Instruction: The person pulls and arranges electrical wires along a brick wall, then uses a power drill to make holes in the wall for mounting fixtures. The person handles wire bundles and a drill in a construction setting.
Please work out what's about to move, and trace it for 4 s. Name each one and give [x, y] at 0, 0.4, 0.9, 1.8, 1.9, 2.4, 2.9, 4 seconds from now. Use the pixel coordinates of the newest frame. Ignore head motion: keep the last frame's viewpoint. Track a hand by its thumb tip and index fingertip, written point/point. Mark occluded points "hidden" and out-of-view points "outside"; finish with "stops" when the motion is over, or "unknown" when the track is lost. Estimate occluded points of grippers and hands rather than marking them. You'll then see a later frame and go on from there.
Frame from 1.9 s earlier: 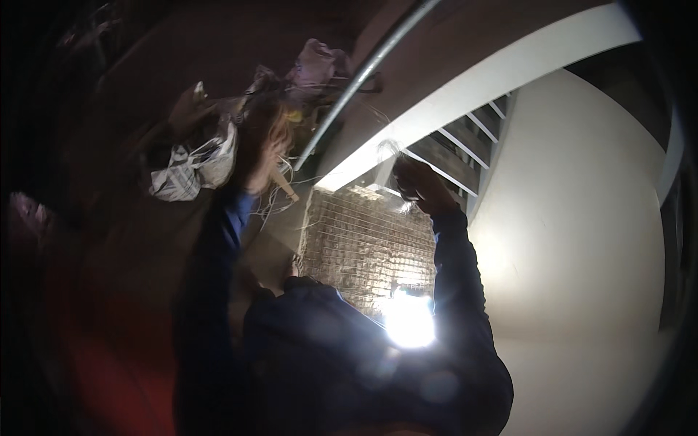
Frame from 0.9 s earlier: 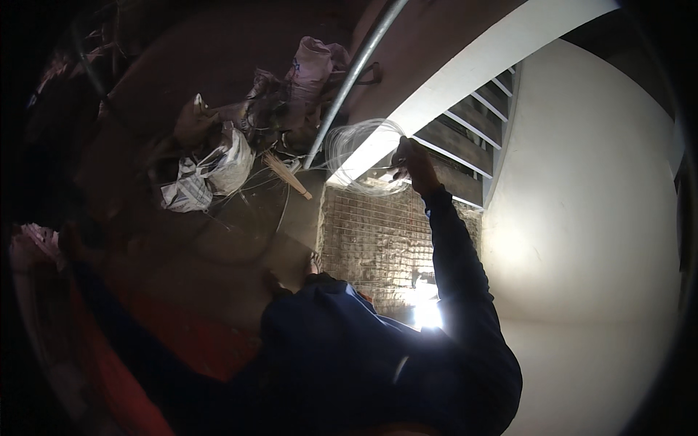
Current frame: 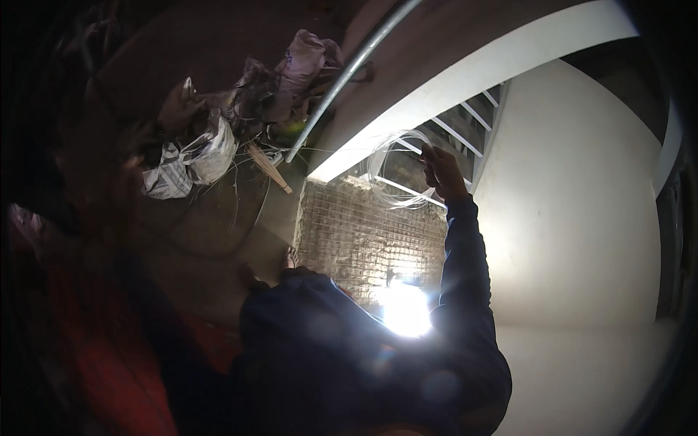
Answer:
coil of thin white wire: [404, 168] [407, 164] [400, 186] [443, 180] [458, 180] [462, 167] [507, 184] [381, 199]
left hand: [144, 182]/[144, 171] [357, 198]/[356, 164] [326, 243]/[331, 218] [389, 205]/[383, 192] [383, 210]/[378, 198] [394, 199]/[389, 186] [281, 209]/[279, 208] [337, 224]/[335, 212]
right hand: [424, 147]/[422, 159] [439, 144]/[438, 156] [429, 171]/[427, 173] [458, 177]/[455, 180] [473, 177]/[471, 177] [485, 166]/[479, 173] [515, 175]/[514, 175] [391, 164]/[388, 171]

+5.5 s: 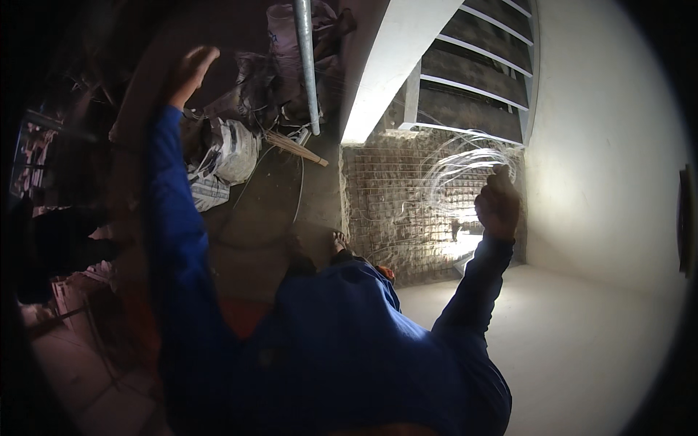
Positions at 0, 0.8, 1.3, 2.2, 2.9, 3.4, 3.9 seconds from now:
coil of thin white wire: [469, 174] [425, 148] [374, 173] [396, 175] [501, 160] [442, 142] [371, 164]
left hand: [215, 51]/[216, 55] [366, 220]/[375, 218] [247, 140]/[244, 142] [95, 160]/[98, 156] [166, 150]/[167, 145] [391, 196]/[394, 159] [237, 123]/[236, 117]
right hand: [504, 173]/[496, 171] [482, 134]/[466, 133] [422, 163]/[405, 172] [445, 162]/[436, 177] [561, 167]/[548, 164] [470, 153]/[480, 143] [425, 161]/[419, 178]

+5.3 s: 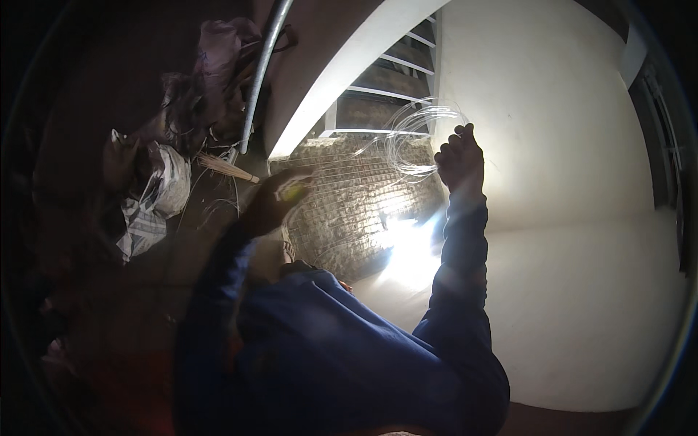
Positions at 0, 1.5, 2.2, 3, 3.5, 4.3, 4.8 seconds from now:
coil of thin white wire: [423, 140] [406, 138] [413, 148] [395, 133] [380, 140] [413, 147] [399, 160]
right hand: [470, 126]/[453, 129] [395, 147]/[391, 157] [451, 132]/[442, 139] [448, 113]/[435, 120] [377, 154]/[375, 160] [415, 130]/[405, 130] [415, 153]/[410, 160]

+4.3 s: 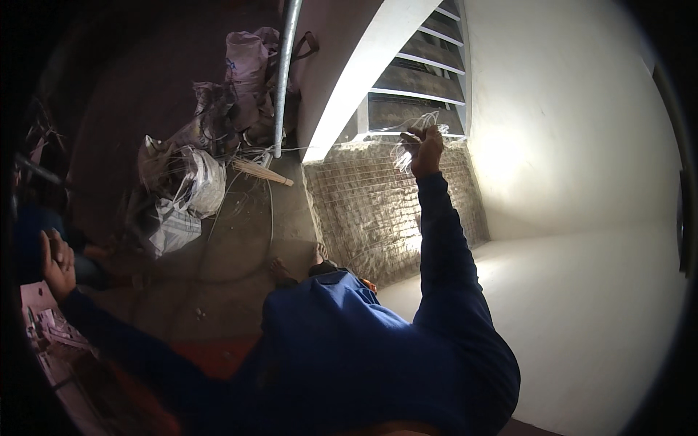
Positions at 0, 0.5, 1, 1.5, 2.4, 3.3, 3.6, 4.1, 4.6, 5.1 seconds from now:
coil of thin white wire: [417, 142] [412, 158] [425, 150] [418, 115] [458, 83] [408, 120] [389, 127] [385, 126] [396, 118] [344, 197]
left hand: [45, 235]/[55, 238] [62, 224]/[57, 229] [358, 224]/[362, 204] [327, 221]/[320, 202] outside [380, 188]/[372, 176] [366, 187]/[350, 166] [387, 197]/[380, 182] [233, 276]/[233, 276] [88, 288]/[90, 283]
right hand: [433, 127]/[423, 128] [433, 151]/[429, 158] [464, 138]/[452, 145] [478, 107]/[469, 111] [465, 73]/[470, 65] [431, 106]/[426, 122] [409, 109]/[405, 124] [406, 107]/[396, 126] [425, 107]/[414, 113] [357, 158]/[363, 171]

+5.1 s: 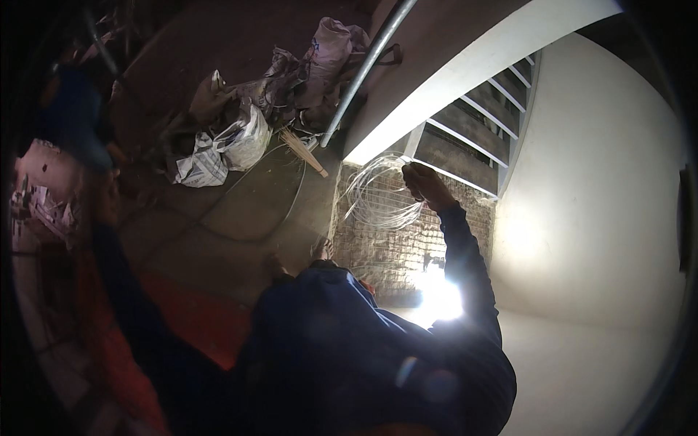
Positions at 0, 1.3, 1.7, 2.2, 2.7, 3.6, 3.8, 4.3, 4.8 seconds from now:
coil of thin white wire: [384, 193] [450, 166] [446, 179] [438, 181] [463, 161] [470, 188] [482, 196] [437, 164] [432, 150]
left hand: [106, 171]/[110, 168] [377, 169]/[382, 159] [393, 157]/[398, 150] [391, 144]/[403, 148] [339, 181]/[343, 186] [92, 200]/[95, 189] [94, 203]/[95, 195] [362, 212]/[363, 187] [375, 221]/[378, 211]
right hand: [406, 167]/[406, 180] [480, 164]/[473, 162] [495, 172]/[483, 169] [490, 182]/[478, 181] [496, 178]/[497, 180] [494, 196]/[490, 200] [509, 195]/[502, 196] [482, 167]/[468, 167] [449, 158]/[441, 155]

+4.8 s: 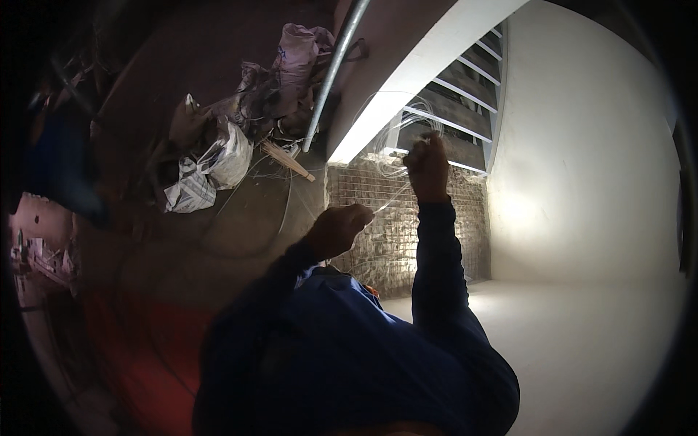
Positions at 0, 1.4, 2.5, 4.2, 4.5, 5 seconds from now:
coil of thin white wire: [406, 135] [440, 164] [397, 139] [389, 128] [362, 145] [363, 154]
left hand: [362, 213]/[363, 203] [57, 275]/[50, 274] [404, 176]/[404, 170] [100, 274]/[90, 272] [326, 187]/[317, 161] [360, 179]/[364, 182]
right hand: [424, 140]/[416, 139] [455, 158]/[449, 160] [428, 125]/[418, 129] [408, 122]/[402, 115] [398, 130]/[390, 131] [382, 140]/[370, 144]

